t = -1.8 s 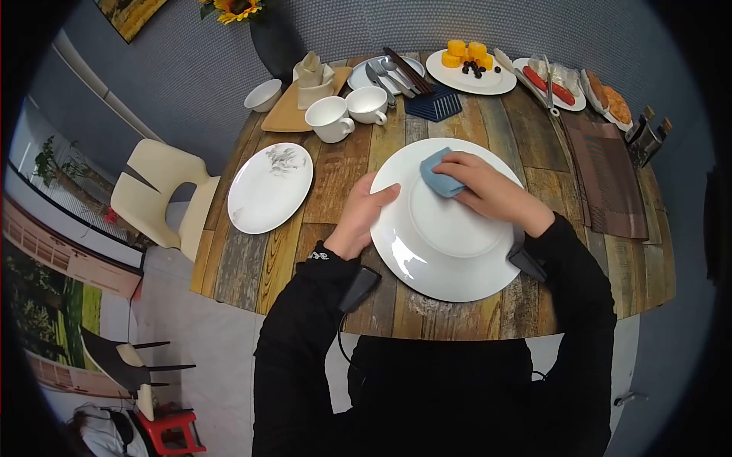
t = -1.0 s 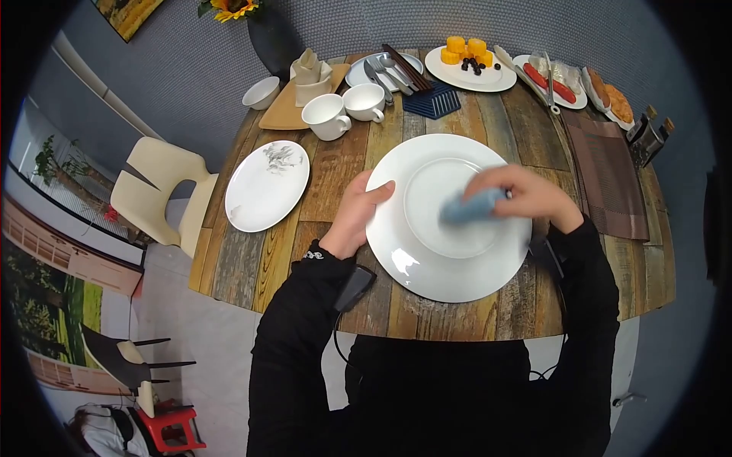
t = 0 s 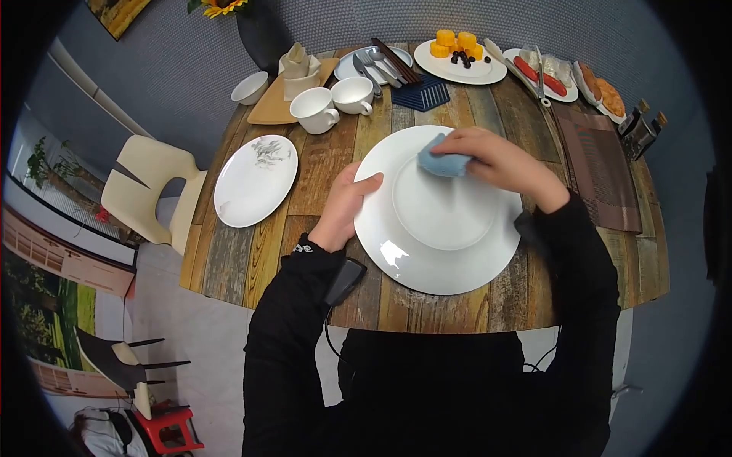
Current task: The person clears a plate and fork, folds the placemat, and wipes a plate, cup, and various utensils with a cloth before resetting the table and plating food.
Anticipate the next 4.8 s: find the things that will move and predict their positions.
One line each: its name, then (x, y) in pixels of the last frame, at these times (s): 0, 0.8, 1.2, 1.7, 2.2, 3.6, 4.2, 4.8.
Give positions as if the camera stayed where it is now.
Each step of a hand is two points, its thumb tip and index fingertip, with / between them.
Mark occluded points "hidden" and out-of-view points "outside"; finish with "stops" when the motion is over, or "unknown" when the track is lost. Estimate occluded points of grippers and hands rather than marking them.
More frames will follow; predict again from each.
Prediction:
blue cloth: (443, 159) (478, 237) (442, 202) (391, 166) (394, 244) (405, 281) (402, 257) (508, 290)
left hand: (381, 175)/(385, 167) (380, 173)/(384, 165) (380, 174)/(384, 166) (350, 157)/(380, 164) (342, 153)/(382, 163) (358, 160)/(383, 163) (382, 174)/(388, 170) (383, 174)/(388, 171)
right hand: (477, 170)/(442, 157) (498, 243)/(479, 232) (458, 203)/(440, 188) (417, 172)/(394, 160) (429, 237)/(388, 240) (429, 277)/(405, 289) (436, 258)/(405, 273) (531, 276)/(505, 299)

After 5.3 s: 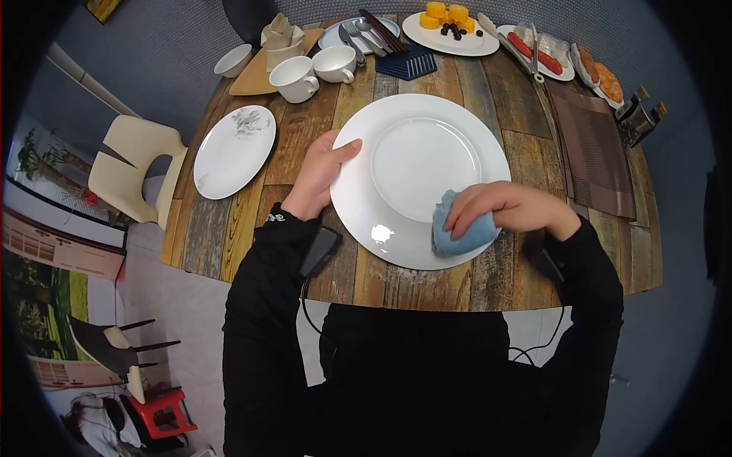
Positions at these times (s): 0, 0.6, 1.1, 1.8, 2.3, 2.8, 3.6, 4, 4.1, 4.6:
blue cloth: (462, 225) (499, 243) (494, 182) (527, 205) (484, 159) (512, 138) (455, 125) (477, 119) (452, 100) (352, 129)
left hand: (360, 141)/(367, 136) (361, 141)/(367, 138) (361, 140)/(366, 137) (360, 140)/(366, 139) (360, 141)/(366, 138) (359, 141)/(366, 138) (356, 139)/(362, 136) (355, 138)/(363, 136) (352, 136)/(363, 135) (327, 122)/(359, 128)
right hand: (496, 222)/(466, 232) (528, 237)/(498, 251) (524, 187)/(496, 184) (549, 206)/(524, 211) (513, 174)/(479, 152) (534, 150)/(515, 125) (483, 137)/(453, 112) (492, 129)/(482, 115) (472, 122)/(462, 108) (366, 150)/(353, 128)

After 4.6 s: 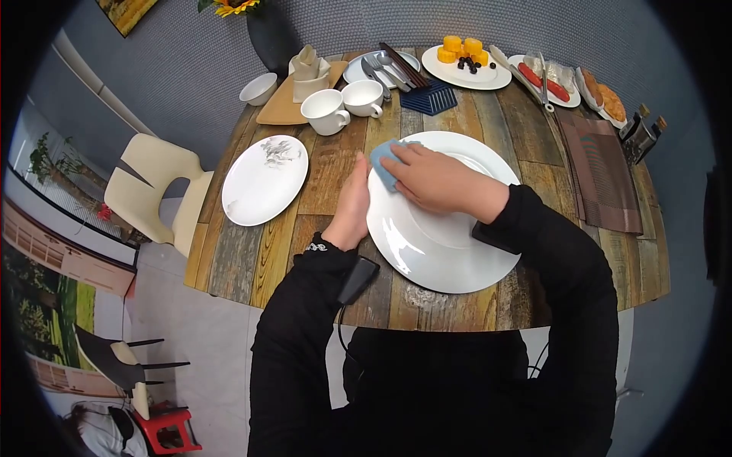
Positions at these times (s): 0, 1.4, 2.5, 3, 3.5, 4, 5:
blue cloth: (388, 163) (536, 217) (514, 249) (489, 256) (432, 208) (492, 252) (515, 281)
left hand: (363, 156)/(393, 162) (388, 168)/(398, 170) stops
right hand: (401, 184)/(389, 162) (543, 231)/(533, 205) (526, 257)/(506, 247) (510, 253)/(483, 247) (459, 214)/(430, 197) (512, 253)/(487, 251) (536, 276)/(507, 289)

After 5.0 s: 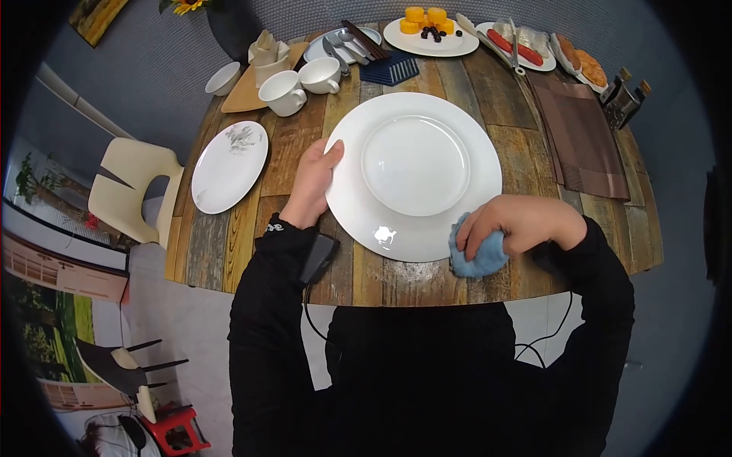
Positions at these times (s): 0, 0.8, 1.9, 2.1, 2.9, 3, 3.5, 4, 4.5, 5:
large white plate with gray pattern: (413, 177) (413, 177) (413, 166) (413, 160) (408, 88) (400, 103) (382, 136) (368, 155) (365, 166) (362, 169)
blue cloth: (477, 249) (520, 155) (532, 157) stops
left hand: (341, 142)/(352, 143) (339, 142)/(350, 143) (336, 146)/(348, 141) (320, 130)/(345, 128) (329, 131)/(336, 130) (328, 132)/(334, 136) (307, 139)/(305, 150) (297, 148)/(293, 156) (295, 155)/(282, 166) (294, 158)/(278, 169)
right hand: (506, 244)/(473, 259) (547, 174)/(523, 149) (411, 225)/(393, 195) (416, 212)/(394, 182) (476, 65)/(464, 49) (467, 73)/(455, 61) (452, 99)/(438, 100) (436, 127)/(442, 145) (431, 144)/(450, 164) (425, 150)/(454, 168)

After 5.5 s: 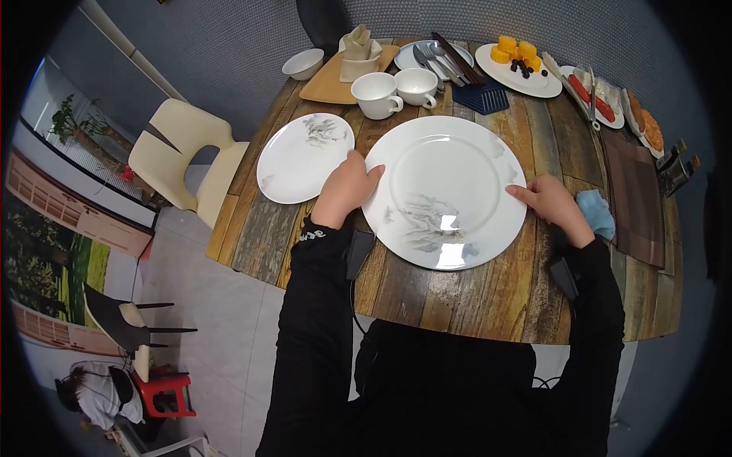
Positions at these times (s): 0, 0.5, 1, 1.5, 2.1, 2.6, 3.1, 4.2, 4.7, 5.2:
large white plate with gray pattern: (444, 192) (444, 192) (444, 192) (444, 192) (444, 192) (444, 192) (444, 192) (439, 192) (361, 194) (306, 180)
smaller white plate with gray pattern: (305, 158) (305, 158) (305, 158) (305, 160) (344, 159) (430, 178) (443, 180) (441, 182) (359, 188) (302, 171)
left hand: (381, 169)/(358, 173) (338, 140)/(333, 143) (257, 167)/(237, 160) (262, 171)/(255, 162) (277, 154)/(277, 149) (363, 164)/(358, 143) (381, 169)/(375, 147) (367, 176)/(354, 185) (294, 182)/(284, 189) (250, 171)/(249, 179)
right hand: (510, 191)/(534, 207) (517, 176)/(532, 190) (383, 161)/(379, 157) (346, 148)/(353, 144) (402, 140)/(400, 128) (490, 169)/(492, 156) (498, 174)/(505, 162) (509, 166)/(517, 173) (431, 165)/(440, 171) (369, 154)/(376, 163)

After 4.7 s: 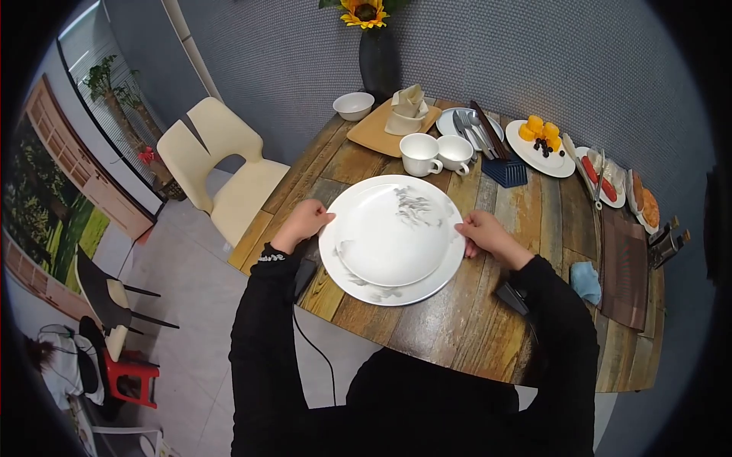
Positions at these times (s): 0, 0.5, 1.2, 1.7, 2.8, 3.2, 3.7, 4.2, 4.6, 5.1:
large white plate with gray pattern: (391, 240) (343, 216) (337, 201) stops
smaller white plate with gray pattern: (392, 234) (343, 208) (335, 194) stops
white cup with handle: (419, 154) (419, 154) (419, 154) (419, 154) (420, 155) (425, 163) (458, 192) (518, 259) (517, 264) (512, 250)
left hand: (334, 216)/(322, 220) (291, 195)/(287, 202) (288, 180)/(284, 187) (278, 184)/(276, 188) (418, 159)/(413, 148) (418, 166)/(420, 160) (438, 183)/(460, 186) (511, 236)/(530, 250) (528, 272)/(527, 253) (517, 241)/(521, 239)
right hand: (458, 226)/(464, 232) (406, 206)/(411, 216) (395, 192)/(399, 200) (401, 193)/(406, 194) (429, 187)/(433, 175) (435, 181)/(433, 184) (475, 219)/(481, 205) (536, 271)/(531, 242) (536, 273)/(528, 247) (538, 264)/(537, 246)

